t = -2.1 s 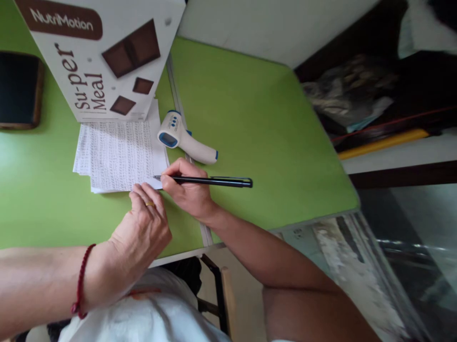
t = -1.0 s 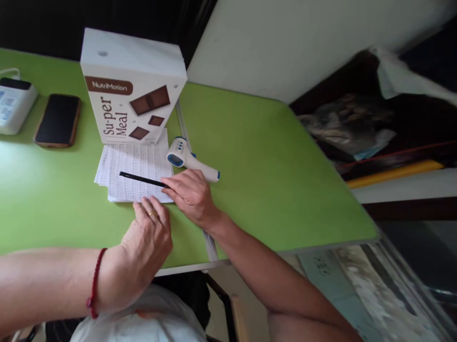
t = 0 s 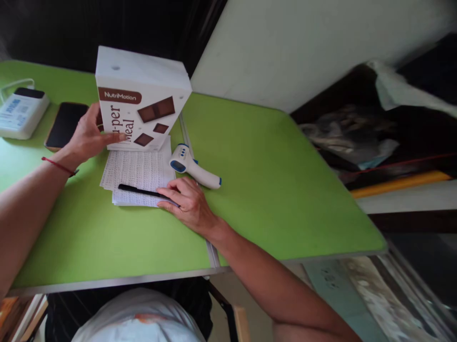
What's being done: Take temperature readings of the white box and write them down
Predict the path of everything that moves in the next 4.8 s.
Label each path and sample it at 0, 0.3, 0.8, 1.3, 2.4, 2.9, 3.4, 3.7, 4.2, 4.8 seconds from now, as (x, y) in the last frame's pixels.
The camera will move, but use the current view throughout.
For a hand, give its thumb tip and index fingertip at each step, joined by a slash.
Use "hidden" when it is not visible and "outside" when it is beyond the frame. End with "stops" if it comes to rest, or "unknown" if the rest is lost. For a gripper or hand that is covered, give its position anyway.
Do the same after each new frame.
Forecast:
white Super Meal box: (142, 103) (145, 104) (150, 118) stops
black pen: (148, 193) (148, 192) (135, 188) stops
white and blue infrared thermometer: (193, 168) (193, 168) (193, 168) (216, 157) (164, 180) (161, 180) (162, 178) (164, 179) stops
right hand: (157, 202)/(155, 191) (157, 202)/(155, 191) (180, 181)/(178, 175) (199, 168)/(200, 158) (153, 184)/(149, 183) (149, 185)/(149, 186) (152, 190)/(149, 186) (154, 187)/(149, 187) stops

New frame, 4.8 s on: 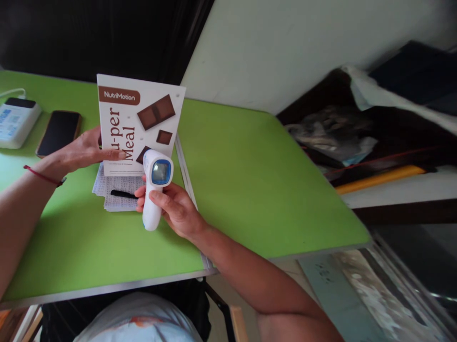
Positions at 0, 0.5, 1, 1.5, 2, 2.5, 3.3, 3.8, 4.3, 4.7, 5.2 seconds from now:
white Super Meal box: (139, 125) (137, 119) (126, 108) (132, 108) (136, 123) stops
black pen: (127, 195) (127, 195) (127, 195) (127, 195) (127, 195) (146, 194) (184, 205) (184, 206) (186, 208) (185, 208) (189, 207)
white and blue infrared thermometer: (155, 186) (189, 166) (173, 169) (174, 169) (183, 173) stops
left hand: (129, 157)/(130, 140) (127, 149)/(124, 141) (120, 140)/(116, 121) (113, 133)/(98, 117) (149, 216)/(147, 218) (173, 286)/(165, 218) (165, 276)/(169, 221) (165, 260)/(170, 224) (164, 258)/(170, 220) (163, 259)/(170, 223) (161, 258)/(170, 218)
right hand: (148, 192)/(141, 193) (184, 180)/(187, 166) (172, 181)/(173, 169) (175, 180)/(173, 169) (157, 200)/(156, 194) (161, 198)/(160, 198) (166, 205)/(170, 210) (163, 205)/(168, 211) (162, 206)/(169, 212) (164, 205)/(170, 212) (167, 203)/(173, 211)

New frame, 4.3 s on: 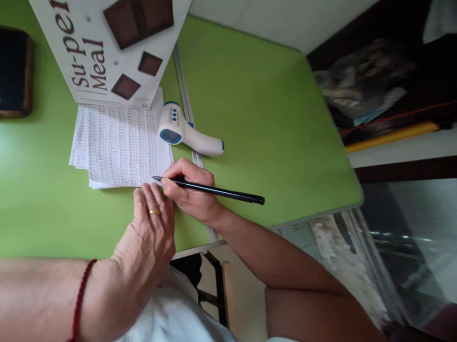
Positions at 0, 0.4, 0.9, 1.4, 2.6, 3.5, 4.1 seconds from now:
left hand: (162, 234)/(168, 195) (161, 236)/(168, 197) (159, 235)/(169, 192) (160, 235)/(169, 192) (161, 235)/(169, 193) (163, 237)/(169, 195) (161, 245)/(166, 197)
right hand: (160, 179)/(168, 186) (162, 178)/(170, 186) (166, 176)/(173, 185) (166, 176)/(172, 185) (168, 176)/(175, 184) (167, 176)/(174, 184) (195, 162)/(189, 159)

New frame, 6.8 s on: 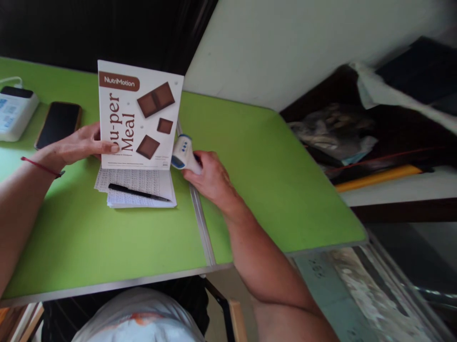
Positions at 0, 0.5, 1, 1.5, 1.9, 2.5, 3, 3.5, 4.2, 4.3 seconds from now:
white and blue infrared thermometer: (187, 158) (160, 185) (156, 185) stops
left hand: (120, 151)/(130, 127) (123, 158)/(134, 134) (120, 159)/(132, 137) (122, 158)/(133, 137) (121, 160)/(133, 136) (120, 159)/(130, 143) (121, 159)/(130, 144) (120, 160)/(131, 141) stops
right hand: (179, 167)/(187, 159) (152, 192)/(143, 184) (148, 191)/(150, 195) (148, 191)/(146, 192) (146, 191)/(148, 197) stops

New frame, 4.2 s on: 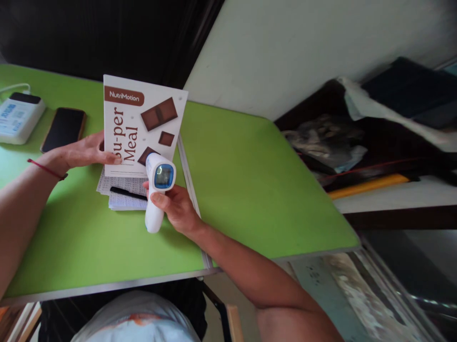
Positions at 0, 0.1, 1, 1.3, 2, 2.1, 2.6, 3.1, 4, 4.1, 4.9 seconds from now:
white Super Meal box: (142, 126) (142, 126) (133, 105) (130, 102) (133, 106) stops
black pen: (133, 195) (133, 195) (133, 195) (133, 195) (133, 195) (133, 195) (145, 196) (169, 165) (195, 213) stops
white and blue infrared thermometer: (158, 189) (158, 189) (187, 163) (181, 165) (183, 167) (189, 171) stops
left hand: (124, 162)/(133, 145) (124, 163)/(133, 145) (123, 143)/(119, 120) (123, 143)/(114, 120) unknown
right hand: (147, 195)/(149, 200) (147, 195)/(149, 200) (183, 175)/(187, 162) (177, 175)/(181, 164) (187, 176)/(183, 161) (180, 177)/(175, 169) (154, 202)/(154, 195) (167, 186)/(168, 187) (165, 206)/(169, 212) stops

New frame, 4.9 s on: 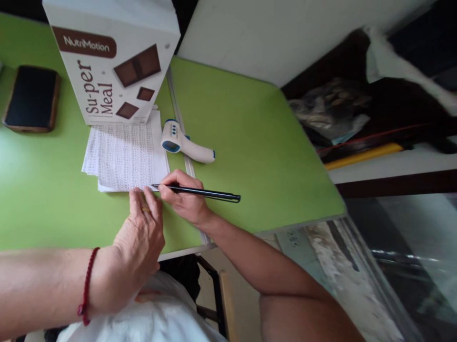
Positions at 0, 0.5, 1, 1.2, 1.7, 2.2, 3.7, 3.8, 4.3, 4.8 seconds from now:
black pen: (196, 192) (196, 193) (199, 192) (198, 193) (201, 192) (199, 193) (201, 193) (203, 192) (144, 153) (134, 169)
left hand: (151, 252)/(155, 204) (151, 251)/(155, 202) (150, 253)/(154, 202) (150, 253)/(154, 203) (150, 252)/(153, 203) (150, 253)/(155, 200) (150, 254)/(153, 202) (150, 254)/(153, 201) (157, 266)/(153, 203) (101, 123)/(73, 128)
right hand: (158, 186)/(164, 192) (159, 187)/(165, 193) (160, 185)/(167, 192) (160, 185)/(167, 192) (163, 185)/(168, 192) (162, 186)/(168, 193) (163, 186)/(170, 194) (165, 184)/(171, 191) (167, 159)/(164, 165) (144, 179)/(140, 167)

